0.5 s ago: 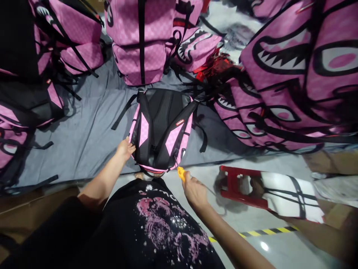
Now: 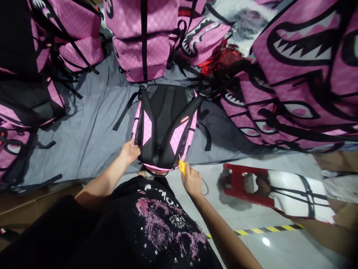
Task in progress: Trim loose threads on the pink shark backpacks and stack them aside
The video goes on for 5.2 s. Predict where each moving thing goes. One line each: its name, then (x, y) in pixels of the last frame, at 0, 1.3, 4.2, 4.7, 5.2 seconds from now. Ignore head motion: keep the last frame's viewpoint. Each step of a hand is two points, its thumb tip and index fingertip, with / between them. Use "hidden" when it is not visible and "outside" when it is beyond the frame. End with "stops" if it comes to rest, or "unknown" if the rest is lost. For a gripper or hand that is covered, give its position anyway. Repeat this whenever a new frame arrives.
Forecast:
orange air blow gun: (182, 167) (191, 173) hidden hidden (186, 178)
pink shark backpack: (166, 126) hidden (175, 133) (165, 130) (156, 133)
right hand: (185, 172)/(187, 163) (189, 176)/(192, 169) unknown

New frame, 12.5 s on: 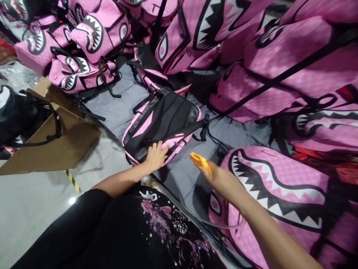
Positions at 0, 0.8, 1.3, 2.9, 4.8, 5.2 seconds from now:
orange air blow gun: (200, 162) (165, 169) (168, 180) (154, 197) hidden (169, 204)
pink shark backpack: (162, 127) (162, 127) hidden hidden (179, 146) (173, 148)
left hand: (167, 157)/(169, 146) (133, 126)/(141, 132) unknown
right hand: (203, 166)/(206, 166) (162, 172)/(167, 174) (165, 184)/(169, 187) (148, 201)/(153, 196) unknown

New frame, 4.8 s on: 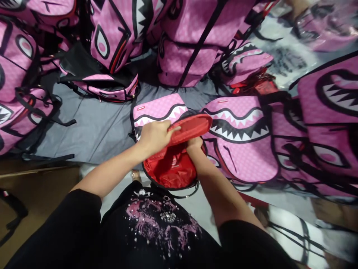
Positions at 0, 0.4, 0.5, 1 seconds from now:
orange air blow gun: hidden (188, 192) (184, 184) (183, 167)
pink shark backpack: (168, 142) (163, 146) (164, 146) (176, 148)
left hand: (179, 127)/(167, 130) (178, 126)/(169, 127) (182, 127)/(172, 128) (186, 121)/(176, 126)

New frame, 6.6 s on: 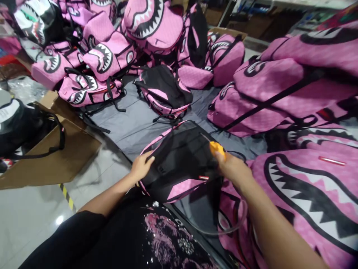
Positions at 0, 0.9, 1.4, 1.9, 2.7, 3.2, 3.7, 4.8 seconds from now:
orange air blow gun: (218, 150) (184, 154) (199, 167) (255, 202) (216, 229) (178, 209) (178, 214) (158, 229)
pink shark backpack: (179, 163) (184, 160) (183, 162) (181, 162) (187, 160) (184, 161) stops
left hand: (155, 159)/(155, 153) (150, 152)/(155, 159) (164, 164)/(166, 153) (179, 187)/(185, 177) (181, 177)/(181, 164) (154, 151)/(155, 154) unknown
right hand: (210, 153)/(212, 162) (181, 159)/(185, 166) (202, 165)/(206, 173) (245, 206)/(249, 222) (213, 234)/(216, 238) (174, 212)/(178, 219) (174, 216)/(178, 222) (154, 229)/(154, 232)

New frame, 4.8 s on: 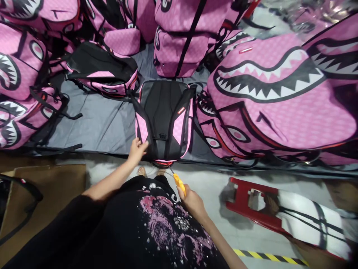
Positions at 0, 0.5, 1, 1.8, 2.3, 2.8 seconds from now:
orange air blow gun: (179, 183) (176, 175) (180, 173) (191, 158) hidden hidden
pink shark backpack: (164, 121) (165, 116) (139, 124) (161, 126) (168, 122) (158, 122)
left hand: (149, 142)/(146, 135) (167, 142)/(170, 124) (167, 163)/(166, 157) (162, 106)/(153, 113) (179, 111)/(172, 116) (171, 101)/(162, 111)
right hand: (176, 186)/(178, 188) (175, 181)/(175, 181) (179, 179)/(180, 181) (192, 162)/(188, 170) unknown

